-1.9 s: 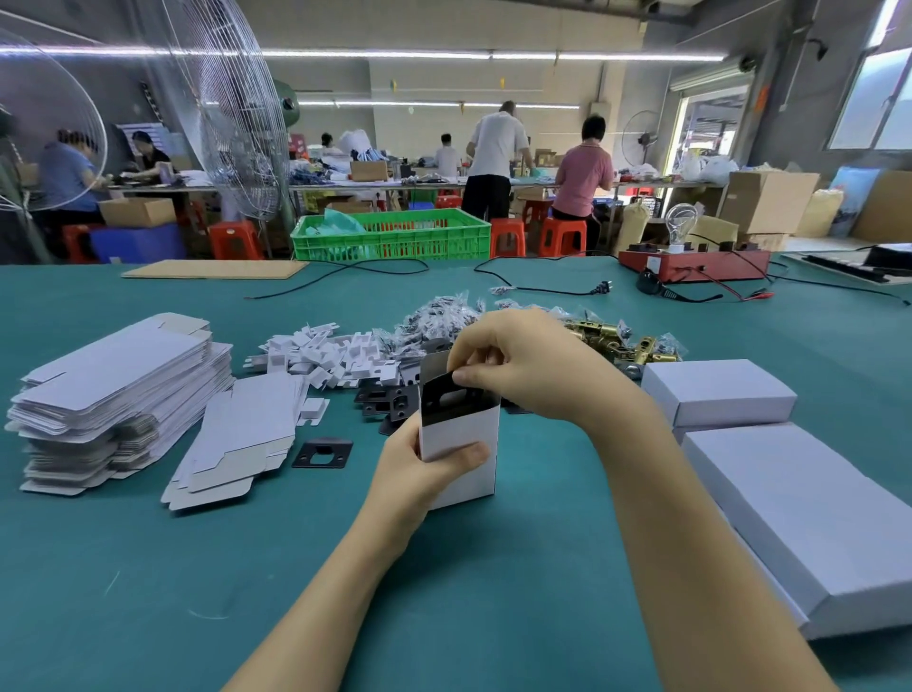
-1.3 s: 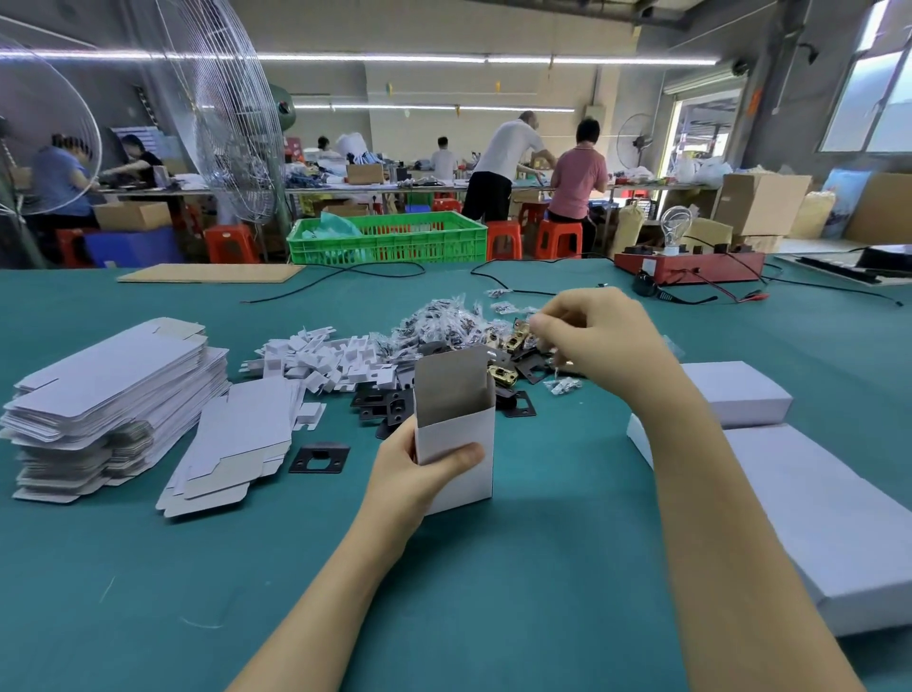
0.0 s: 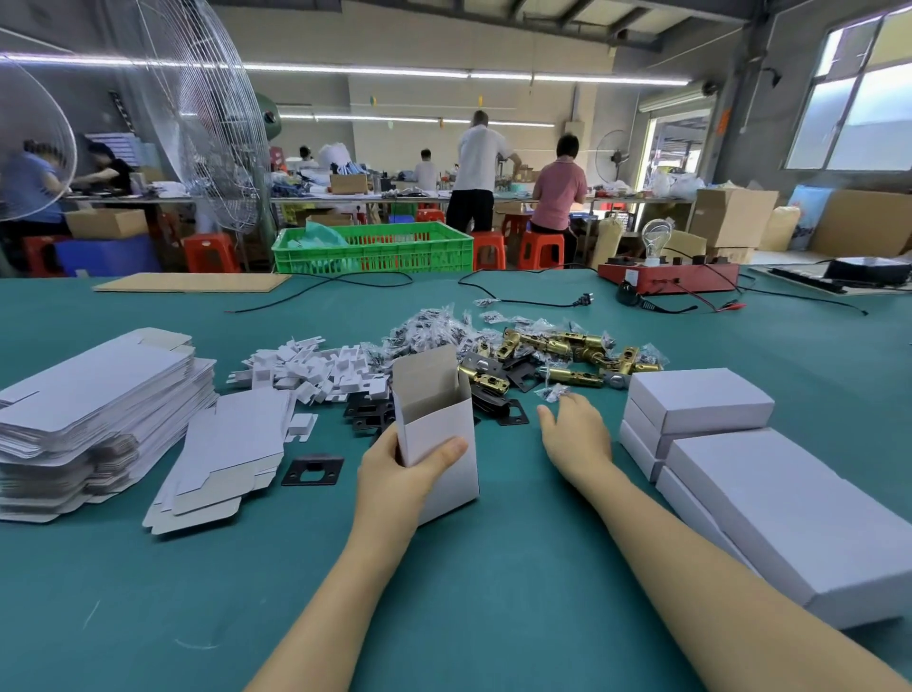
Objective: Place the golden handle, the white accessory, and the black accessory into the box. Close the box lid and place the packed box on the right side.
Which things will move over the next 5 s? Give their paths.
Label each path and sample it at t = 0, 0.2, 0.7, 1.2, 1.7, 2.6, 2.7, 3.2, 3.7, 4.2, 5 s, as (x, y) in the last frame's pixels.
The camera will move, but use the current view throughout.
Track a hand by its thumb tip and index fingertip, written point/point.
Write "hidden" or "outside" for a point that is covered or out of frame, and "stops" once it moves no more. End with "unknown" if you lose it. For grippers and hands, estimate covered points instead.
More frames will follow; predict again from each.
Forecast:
small white cardboard box: (437, 445) (439, 447) (441, 447) (469, 456) (471, 458) (470, 469) (470, 475) (462, 454) (500, 476) (495, 475) (491, 474)
small bag of white accessories: (553, 391) (552, 393) (562, 389) (508, 366) (484, 397) (460, 412) hidden hidden hidden hidden hidden
left hand: (459, 439)/(441, 417) (462, 441)/(443, 418) (463, 439)/(446, 417) (494, 458)/(480, 428) (497, 463)/(484, 427) (493, 460)/(482, 431) (492, 462)/(480, 439) (480, 450)/(467, 431) (503, 440)/(503, 436) (479, 419)/(510, 419) (458, 423)/(488, 391)
right hand: (545, 403)/(562, 405) (548, 404)/(551, 387) (555, 386)/(562, 393) (520, 363)/(498, 355) (492, 379)/(458, 369) (467, 386)/(452, 380) (455, 410)/(436, 412) (533, 336)/(521, 353) (533, 409)/(477, 416) (535, 406)/(473, 412) (508, 410)/(477, 415)

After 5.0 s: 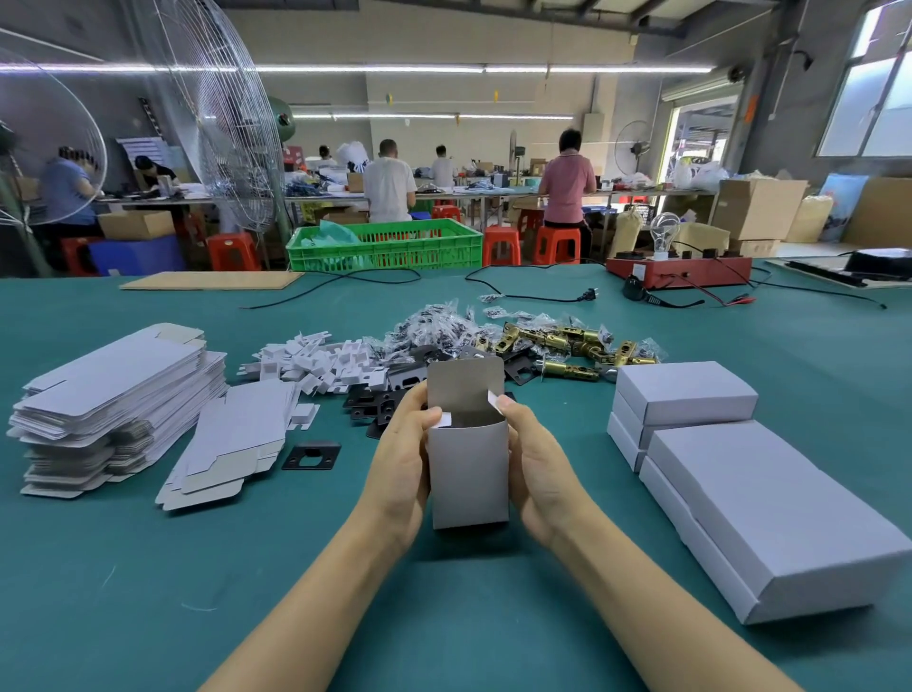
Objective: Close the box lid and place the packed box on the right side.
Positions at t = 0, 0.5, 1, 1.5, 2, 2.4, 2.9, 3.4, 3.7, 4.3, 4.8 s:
small white cardboard box: (469, 459) (470, 461) (470, 468) (468, 460) (468, 462) (467, 463) (465, 463) (467, 463) (463, 462) (500, 443) (474, 462)
left hand: (440, 411)/(467, 381) (440, 405)/(462, 386) (439, 420)/(454, 421) (435, 406)/(458, 400) (449, 415)/(453, 396) (450, 420)/(466, 405) (449, 419)/(458, 413) (453, 409)/(463, 414) (459, 410)/(467, 411) (479, 442)/(470, 394) (438, 429)/(453, 449)
right hand: (486, 399)/(457, 403) (498, 408)/(488, 375) (511, 407)/(488, 416) (497, 416)/(490, 401) (497, 415)/(490, 394) (494, 415)/(487, 402) (492, 417)/(478, 404) (495, 418)/(483, 419) (474, 427)/(478, 421) (540, 387)/(540, 405) (447, 511)/(467, 416)

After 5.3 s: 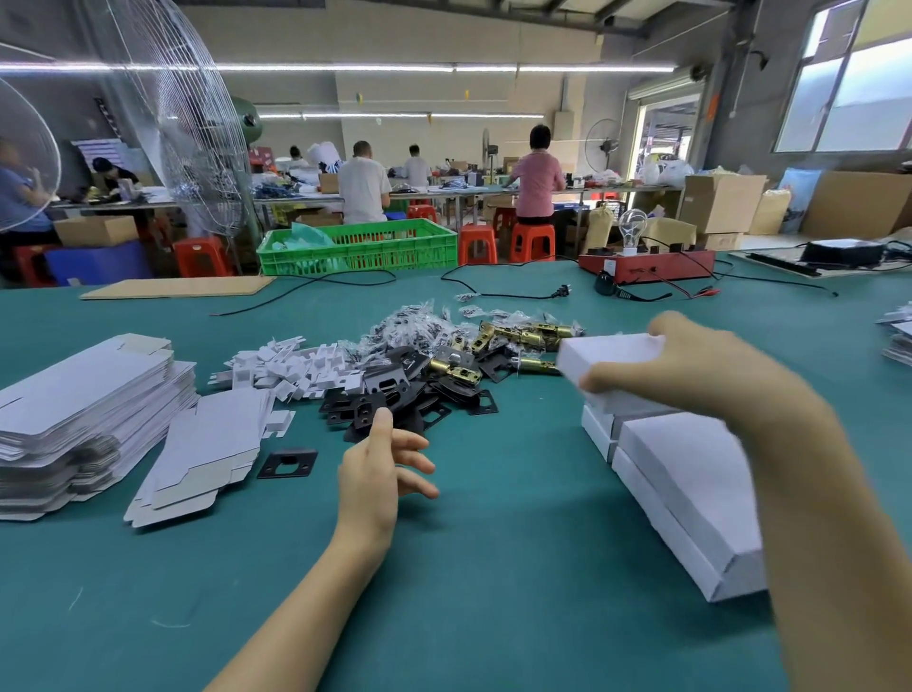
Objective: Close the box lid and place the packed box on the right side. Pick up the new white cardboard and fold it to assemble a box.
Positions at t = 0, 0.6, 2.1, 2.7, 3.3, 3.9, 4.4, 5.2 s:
small white cardboard box: (616, 368) (689, 427) (701, 423) stops
white folding cardboard box: (208, 441) (208, 441) (211, 442) (261, 416) (487, 408) (447, 409) (441, 401) (441, 403)
left hand: (379, 409)/(423, 449) (382, 408)/(427, 452) (268, 456)/(226, 434) (240, 428)/(251, 450) (475, 478)/(463, 457) (425, 444)/(418, 410) (422, 445)/(413, 393) (427, 455)/(428, 402)
right hand: (586, 380)/(642, 349) (643, 435)/(701, 392) (483, 438)/(496, 470) (483, 433)/(497, 463) (494, 417)/(488, 437) (455, 432)/(491, 394) (434, 458)/(459, 388) (464, 438)/(478, 377)

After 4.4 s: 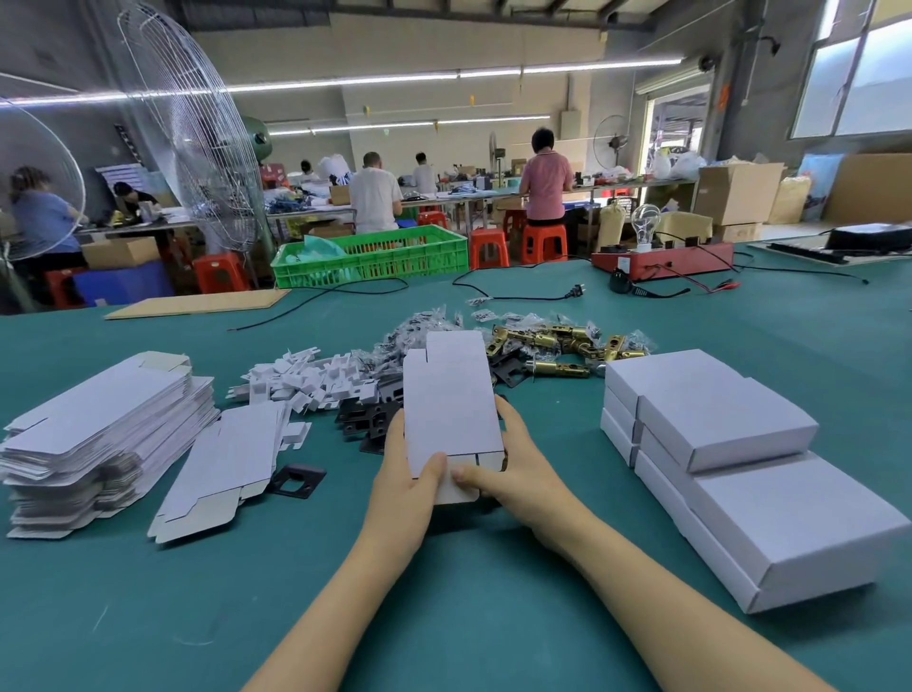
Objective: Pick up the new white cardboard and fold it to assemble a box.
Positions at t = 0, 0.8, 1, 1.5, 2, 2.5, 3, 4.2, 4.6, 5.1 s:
white folding cardboard box: (452, 410) (452, 411) (450, 407) (451, 403) (448, 401) (451, 396) (442, 389) (439, 432) (447, 429) (401, 398)
left hand: (436, 454)/(425, 401) (442, 464)/(441, 410) (457, 471)/(441, 408) (454, 474)/(443, 406) (462, 459)/(448, 404) (443, 448)/(444, 411) (454, 421)/(434, 418) (419, 404)/(429, 393) (443, 409)/(437, 385) (428, 402)/(398, 412)
right hand: (449, 467)/(472, 394) (479, 445)/(490, 383) (474, 468)/(479, 383) (475, 469)/(480, 383) (468, 462)/(479, 378) (480, 445)/(494, 370) (494, 456)/(501, 371) (473, 412)/(466, 406) (474, 384)/(461, 375) (424, 479)/(425, 386)

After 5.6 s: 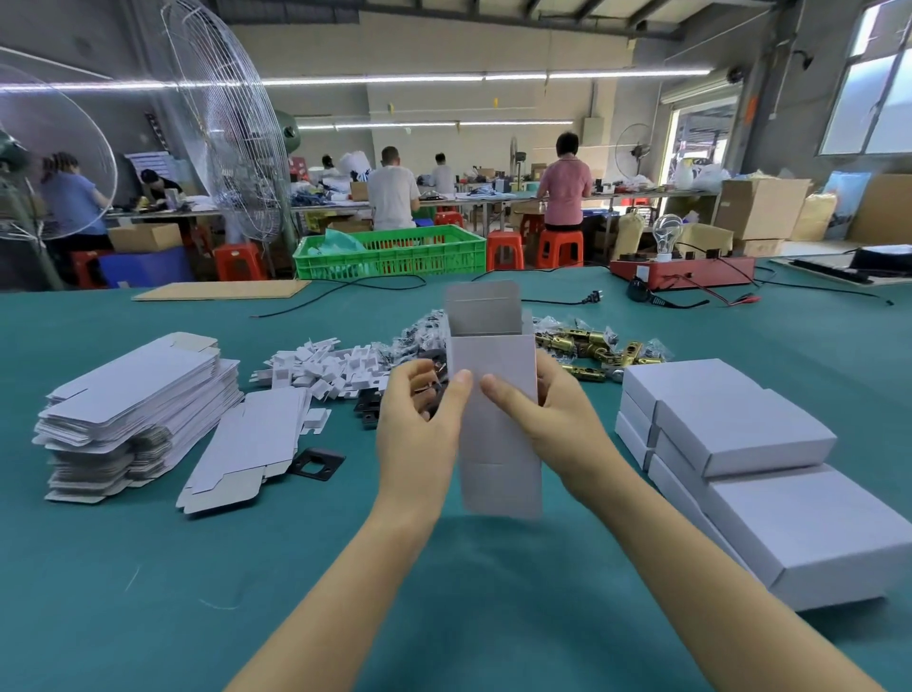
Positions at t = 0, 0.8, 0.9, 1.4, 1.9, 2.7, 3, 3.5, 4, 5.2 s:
white folding cardboard box: (493, 399) (499, 416) (489, 414) (479, 421) (480, 424) (486, 438) (490, 439) (494, 437) (498, 439) (491, 433)
left hand: (463, 369)/(451, 361) (474, 391)/(504, 373) (450, 366)/(504, 368) (449, 376)/(479, 357) (446, 375)/(471, 337) (444, 365)/(477, 369) (465, 367)/(477, 360) (466, 363)/(474, 345) (473, 366)/(487, 367) (482, 369)/(491, 352)
right hand: (481, 379)/(485, 359) (537, 347)/(512, 376) (528, 349)/(507, 373) (504, 353)/(474, 371) (501, 355)/(472, 369) (511, 366)/(498, 370) (506, 366)/(502, 371) (506, 362)/(498, 352) (515, 364)/(504, 360) (522, 362)/(492, 367)

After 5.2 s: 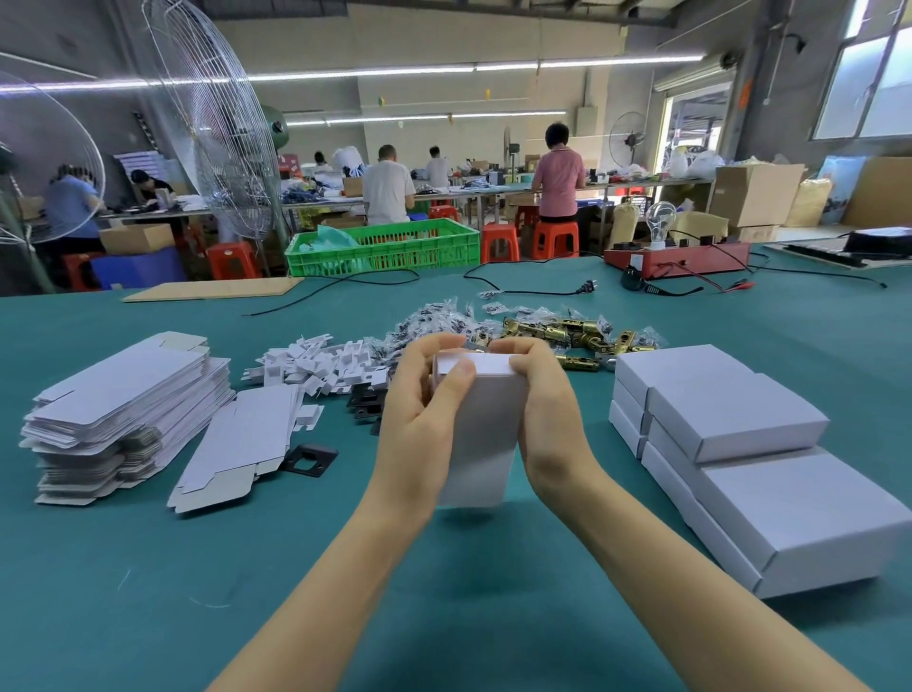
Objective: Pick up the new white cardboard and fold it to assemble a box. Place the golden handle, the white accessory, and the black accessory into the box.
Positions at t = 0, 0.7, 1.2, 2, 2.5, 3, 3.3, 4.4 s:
white folding cardboard box: (480, 425) (481, 399) (469, 412) (406, 414) (419, 417) (418, 416) (423, 420) (455, 433)
golden latch handle: hidden hidden hidden (477, 365) (478, 368) (478, 366) (523, 335) (459, 378)
left hand: (469, 361)/(477, 343) (463, 394)/(476, 354) (475, 417)/(466, 384) (417, 409)/(402, 398) (435, 416)/(420, 405) (436, 416)/(423, 403) (443, 419)/(429, 400) (473, 433)/(447, 430)
right hand: (510, 353)/(481, 359) (486, 395)/(472, 380) (502, 437)/(473, 402) (523, 395)/(519, 400) (494, 371)/(499, 364) (507, 352)/(505, 354) (563, 329)/(560, 350) (441, 338)/(464, 332)

